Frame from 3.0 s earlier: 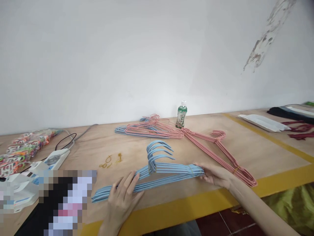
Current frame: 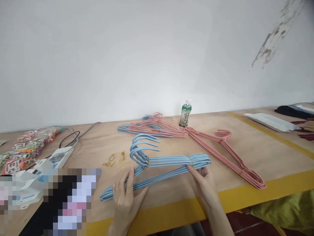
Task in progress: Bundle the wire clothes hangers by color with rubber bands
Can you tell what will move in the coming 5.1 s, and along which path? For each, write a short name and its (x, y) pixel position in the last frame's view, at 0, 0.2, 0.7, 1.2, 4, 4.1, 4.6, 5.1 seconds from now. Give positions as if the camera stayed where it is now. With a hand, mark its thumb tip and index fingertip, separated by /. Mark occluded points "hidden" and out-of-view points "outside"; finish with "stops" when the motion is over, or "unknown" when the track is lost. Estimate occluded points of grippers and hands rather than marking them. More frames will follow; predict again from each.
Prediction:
bundle of blue wire hangers: (153, 167) (154, 168) (154, 169) (159, 175) (229, 150) (231, 153) stops
left hand: (143, 182)/(132, 170) (143, 182)/(134, 170) (143, 184)/(133, 172) (145, 189)/(142, 171) (152, 183)/(153, 175) stops
right hand: (188, 166)/(190, 161) (194, 169)/(198, 157) (198, 171)/(195, 168) (206, 178)/(202, 166) (235, 166)/(232, 170) (206, 149)/(201, 149) (175, 127)/(179, 126) (167, 134)/(171, 125)

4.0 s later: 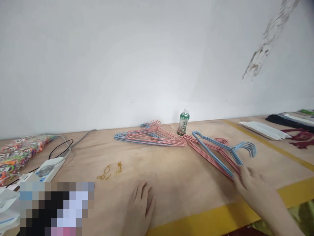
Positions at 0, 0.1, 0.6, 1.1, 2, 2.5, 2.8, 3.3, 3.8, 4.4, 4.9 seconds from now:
bunch of pink wire hangers: (156, 136) (156, 136) (156, 136) (154, 136) (151, 134) (155, 170) (153, 178) (154, 187) (153, 187) (150, 181) (150, 186)
left hand: (151, 198)/(152, 188) (151, 198)/(152, 188) (151, 199)/(151, 187) (151, 200)/(151, 187) (134, 164)/(136, 159) (145, 163)/(149, 160) (149, 172)/(153, 171) (152, 180)/(156, 182) (152, 188)/(157, 177) (147, 169)/(149, 172) (144, 172)/(147, 172)
right hand: (237, 178)/(235, 182) (206, 159)/(202, 159) (174, 135)/(178, 134) (166, 142)/(170, 133) (169, 148)/(172, 138) (177, 173)/(172, 161) (173, 182)/(166, 167) (163, 178)/(157, 183) (167, 140)/(168, 137) (168, 141)/(169, 139) (169, 140)/(169, 142)

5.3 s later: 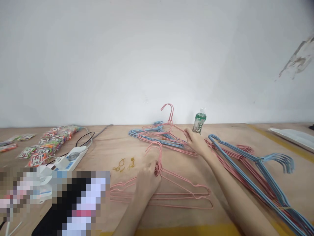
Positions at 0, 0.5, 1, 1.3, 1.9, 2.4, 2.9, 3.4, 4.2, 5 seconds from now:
left hand: (155, 169)/(158, 167) (156, 170)/(160, 163) (162, 167)/(154, 159) (157, 175)/(164, 168) (157, 178)/(162, 167) (158, 179)/(162, 169) (157, 178)/(162, 168) (157, 177)/(162, 168) (157, 171)/(158, 160) (156, 173)/(164, 162)
right hand: (185, 133)/(183, 134) (192, 152)/(190, 159) (184, 167)/(183, 175) (186, 171)/(192, 182) (183, 160)/(183, 164) (183, 142)/(184, 144) (187, 141)/(187, 140) (190, 142)/(189, 143) (192, 165)/(194, 168) (192, 172)/(192, 178)

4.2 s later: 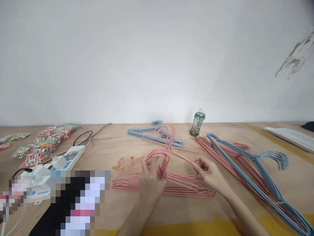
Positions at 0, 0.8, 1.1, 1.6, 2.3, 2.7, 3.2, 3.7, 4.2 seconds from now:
bunch of pink wire hangers: (164, 180) (164, 179) (165, 179) (165, 179) (168, 181) (170, 183) (169, 183) (169, 185) (169, 202)
left hand: (157, 169)/(158, 158) (157, 171)/(164, 160) (158, 171)/(164, 160) (157, 172)/(164, 159) (159, 175)/(167, 165) (160, 182)/(166, 174) (160, 180)/(166, 176) (162, 184)/(167, 184) (159, 196)/(164, 186)
right hand: (192, 162)/(193, 166) (192, 170)/(191, 175) (191, 171)/(193, 176) (195, 167)/(197, 174) (199, 167)/(201, 173) (193, 171)/(195, 180) (191, 145)/(189, 145) (193, 139)/(193, 141) (198, 176)/(201, 184)

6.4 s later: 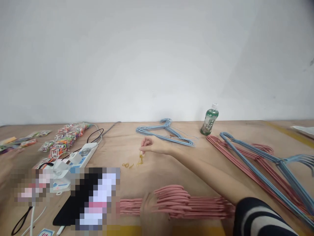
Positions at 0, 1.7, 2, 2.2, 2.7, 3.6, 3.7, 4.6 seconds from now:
bunch of pink wire hangers: hidden hidden (178, 198) (183, 199) (196, 235) outside outside (201, 233)
yellow rubber band: (141, 153) hidden (153, 195) (156, 195) (185, 200) hidden hidden (239, 209)
right hand: (139, 151)/(143, 148) (162, 197)/(137, 188) (151, 211)/(127, 199) (153, 214)/(129, 196) (197, 216)/(155, 195) (229, 183)/(203, 185) (229, 176)/(200, 176) (239, 208)/(197, 159)

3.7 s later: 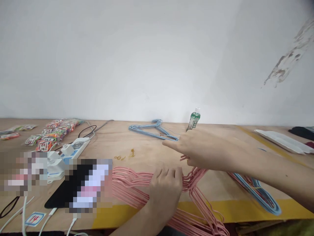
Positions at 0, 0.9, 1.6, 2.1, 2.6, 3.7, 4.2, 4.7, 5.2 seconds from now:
bunch of pink wire hangers: (186, 198) (177, 196) (174, 194) (171, 192) (170, 192) (166, 188) (164, 179) (159, 178) (158, 177)
yellow rubber band: hidden (193, 161) (188, 156) (183, 152) (179, 155) (178, 161) (166, 170) (159, 169) (160, 172)
left hand: (175, 172)/(177, 178) (167, 170)/(169, 177) (163, 173)/(166, 176) (161, 174)/(163, 178) (160, 172)/(161, 177) (156, 177)/(160, 176) (155, 174)/(160, 176) (151, 171)/(154, 170) (149, 175)/(153, 171)
right hand: (195, 151)/(177, 152) (197, 166)/(175, 139) (192, 152)/(175, 131) (186, 142)/(175, 126) (181, 147)/(178, 142) (183, 160)/(184, 168) (159, 184)/(162, 194) (175, 185)/(173, 170) (157, 181)/(156, 161)

